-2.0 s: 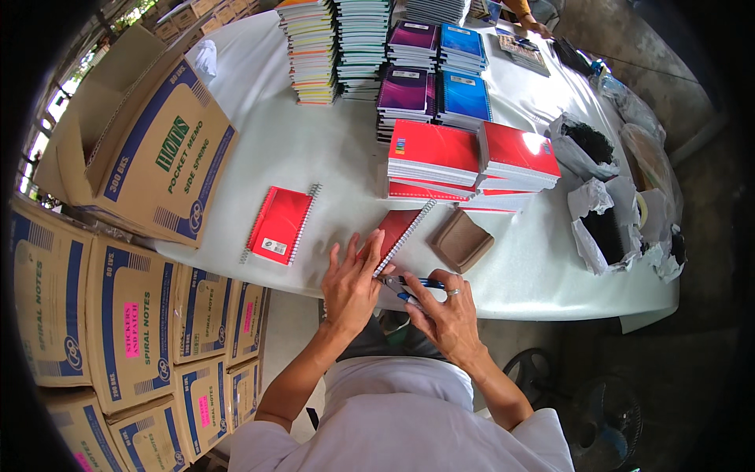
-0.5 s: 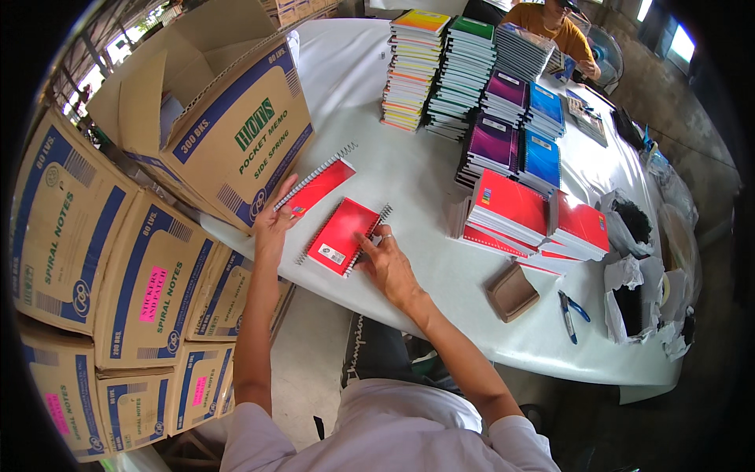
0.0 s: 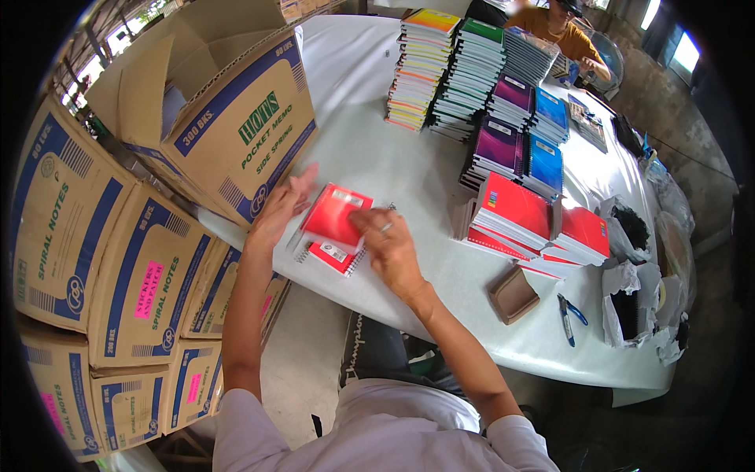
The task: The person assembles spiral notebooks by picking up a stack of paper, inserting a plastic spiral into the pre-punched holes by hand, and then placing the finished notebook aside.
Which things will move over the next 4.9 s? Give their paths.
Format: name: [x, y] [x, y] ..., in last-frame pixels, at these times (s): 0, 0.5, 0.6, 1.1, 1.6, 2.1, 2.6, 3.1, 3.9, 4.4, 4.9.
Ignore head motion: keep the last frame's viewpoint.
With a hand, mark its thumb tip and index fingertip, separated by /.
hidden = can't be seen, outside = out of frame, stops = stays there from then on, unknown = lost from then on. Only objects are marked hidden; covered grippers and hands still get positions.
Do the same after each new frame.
red spiral notebook: [337, 215] [350, 235] [351, 235] [343, 233] stops
red spiral notebook: [514, 204] [514, 204] [514, 204] [516, 209] [517, 209] [515, 165] [459, 293] [445, 304] [448, 307] [445, 307] [453, 306]
left hand: [313, 187]/[319, 173] [346, 231]/[353, 201] [351, 225]/[357, 193] [403, 250]/[424, 225] [443, 242]/[461, 215] [483, 207]/[476, 184] [435, 286]/[440, 242] [463, 313]/[480, 282] stops
right hand: [361, 238]/[350, 218] [457, 267]/[450, 254] [484, 244]/[477, 227] [493, 223]/[484, 206] [495, 217]/[484, 201] [514, 201]/[518, 182] [475, 299]/[482, 282] [573, 299]/[585, 279] [617, 293]/[624, 295] [633, 292]/[637, 286] [632, 294]/[634, 288]

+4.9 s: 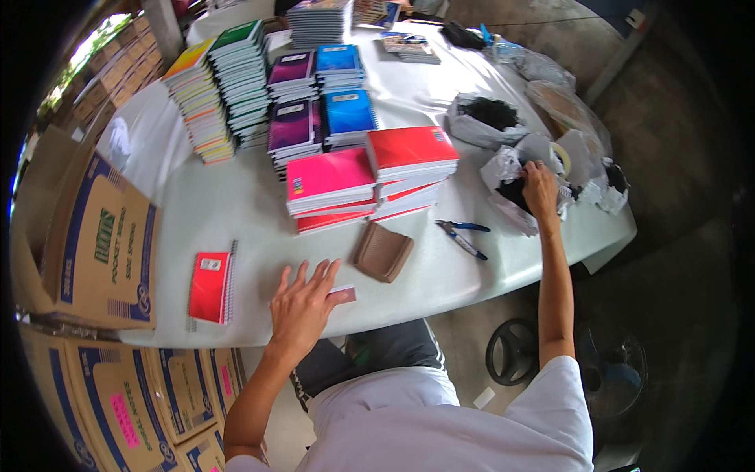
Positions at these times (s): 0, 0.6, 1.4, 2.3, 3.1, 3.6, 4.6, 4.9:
black plastic spiral coil: hidden [488, 195] [391, 268] [393, 262] [391, 261] [393, 273] [374, 290] [386, 294]
left hand: [342, 297]/[336, 261] [340, 296]/[335, 260] [341, 293]/[338, 256] [342, 295]/[336, 260] [342, 295]/[334, 261] [339, 301]/[335, 272] [343, 312]/[341, 283] [331, 305]/[325, 262]
right hand: [529, 174]/[527, 167] [479, 198]/[473, 184] [363, 281]/[355, 275] [367, 279]/[349, 268] [369, 279]/[351, 270] [366, 287]/[362, 276] [369, 283]/[363, 265] [384, 266]/[372, 253]

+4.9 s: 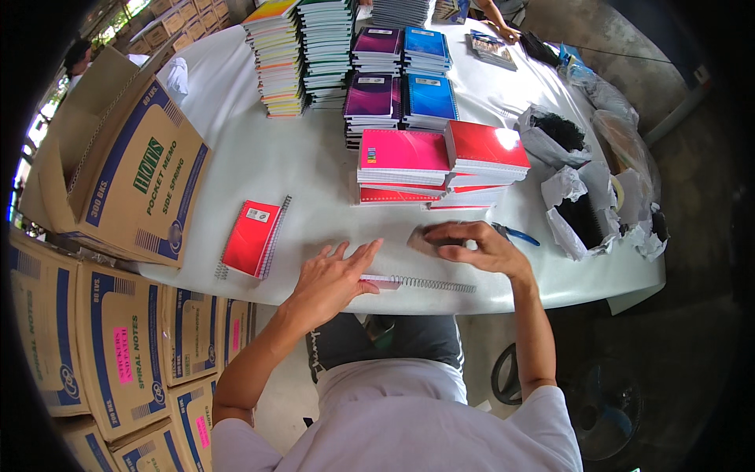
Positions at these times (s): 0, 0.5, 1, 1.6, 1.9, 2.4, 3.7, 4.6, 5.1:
red spiral notebook: [360, 281] [364, 270] [339, 257] [374, 248] [379, 251] [383, 252] [346, 236] [256, 234] [251, 237]
blue-handled pliers: [513, 235] [513, 235] [513, 235] [513, 235] [513, 235] [513, 235] [364, 280] [496, 240] [500, 246]
brown rubber pad: [435, 240] [410, 249] [389, 242] [383, 225] [384, 234] [374, 227] [434, 250] stops
black plastic spiral coil: [434, 283] [420, 266] [409, 259] [404, 244] [405, 256] [396, 248] [351, 237] [273, 236] [272, 237]
left hand: [377, 282]/[382, 238] [373, 283]/[370, 229] [368, 268]/[360, 220] [371, 259]/[345, 189] [374, 257]/[341, 191] [370, 250]/[333, 193] [335, 268]/[333, 225] [274, 268]/[258, 221] [323, 241]/[325, 206]
right hand: [440, 255]/[429, 239] [421, 255]/[398, 252] [404, 241]/[388, 239] [414, 216]/[391, 223] [394, 243]/[385, 237] [383, 234]/[374, 230] [364, 297]/[360, 265] [493, 231]/[498, 207] [381, 180]/[361, 163]

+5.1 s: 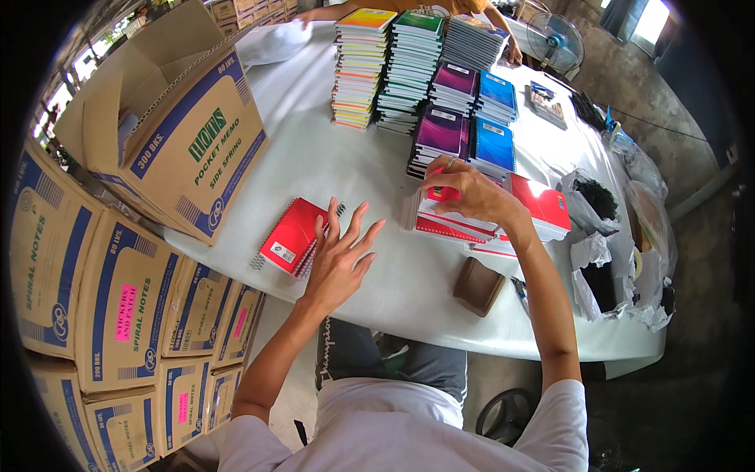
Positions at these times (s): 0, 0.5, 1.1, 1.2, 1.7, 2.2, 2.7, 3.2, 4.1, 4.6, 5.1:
pink spiral notebook: [464, 192] [465, 191] [423, 192] [438, 213] [411, 289] [413, 290] [414, 290] [415, 288] [411, 289] [409, 292] [398, 305]
black plastic spiral coil: hidden hidden hidden hidden hidden hidden [624, 258] [486, 299] [485, 304] [485, 302] [462, 322]
left hand: [369, 257]/[381, 224] [390, 244]/[403, 217] [430, 185]/[423, 164] [415, 209]/[411, 176] [403, 292]/[390, 233] [428, 298]/[440, 269] [429, 300]/[443, 267] [429, 294]/[446, 264] [431, 299]/[443, 265] [425, 306]/[435, 277] [418, 322]/[432, 289]
right hand: [437, 213]/[423, 192] [438, 203]/[426, 189] [432, 240]/[431, 223] [425, 254]/[434, 230] [427, 300]/[434, 285] [584, 269]/[589, 265] [623, 264]/[624, 250] [461, 299]/[459, 286] [461, 302]/[462, 289] [454, 308]/[456, 295] [468, 310]/[472, 284]

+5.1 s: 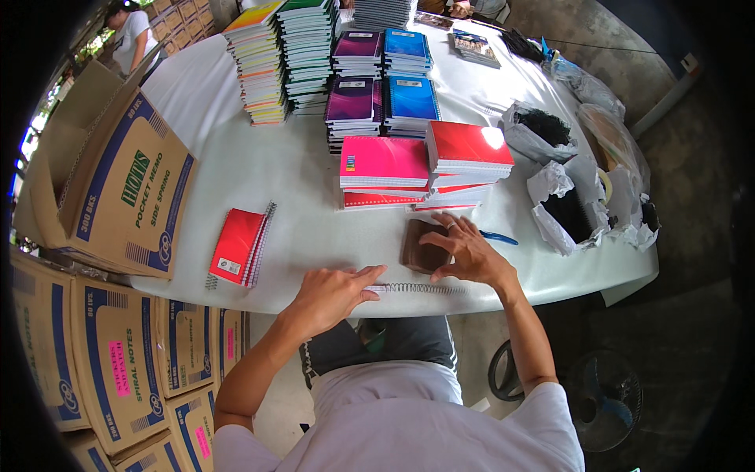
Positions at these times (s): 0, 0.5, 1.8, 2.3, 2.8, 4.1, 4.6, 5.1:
pink spiral notebook: [349, 288] [352, 284] [355, 273] [357, 272] [328, 242] [334, 242] [314, 238] [236, 232]
blue-handled pliers: [495, 238] [495, 238] [495, 238] [495, 238] [495, 238] [344, 285] [370, 281] [497, 234]
brown rubber pad: [427, 245] [393, 267] [356, 252] [336, 247] [425, 243] stops
black plastic spiral coil: [420, 288] [417, 281] [377, 271] [365, 268] [332, 244] [335, 243] [323, 239] [239, 233]
left hand: [374, 300]/[380, 262] [366, 292]/[361, 241] [347, 273]/[308, 213] [343, 269]/[312, 220] [322, 273]/[308, 235] [326, 277]/[314, 234] [309, 261]/[297, 224] [235, 266]/[224, 233]
right hand: [424, 274]/[422, 246] [406, 268]/[393, 262] [365, 247]/[358, 247] [353, 251]/[348, 245] [464, 251]/[473, 220] [349, 297]/[345, 269] [374, 285]/[375, 278] [488, 229]/[501, 205]

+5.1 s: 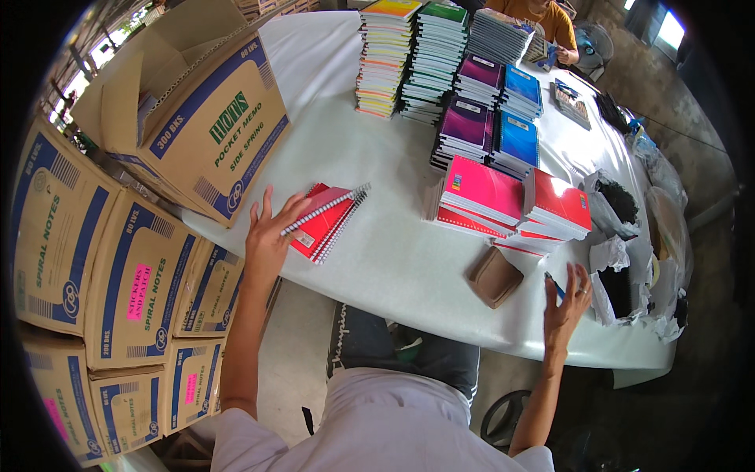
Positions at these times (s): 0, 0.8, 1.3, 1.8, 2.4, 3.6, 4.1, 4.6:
pink spiral notebook: [321, 206] [319, 219] [312, 219] stops
pink unbound notebook: [484, 188] [484, 188] [483, 186] [486, 187] [485, 185] [422, 288] [429, 285] [430, 287]
black plastic spiral coil: [326, 209] [295, 216] [287, 216] stops
left hand: [307, 239]/[308, 203] [304, 229]/[306, 197] [328, 218]/[337, 182] [361, 227]/[383, 195] [398, 228]/[417, 197] [392, 281]/[377, 225] [441, 300]/[456, 265] [442, 300]/[456, 266]
right hand: [548, 280]/[567, 262] [397, 254]/[387, 237] [462, 209]/[443, 185] [461, 201]/[447, 182] [464, 198]/[449, 180] [435, 295]/[447, 287] [518, 283]/[525, 265] [602, 273]/[606, 271]

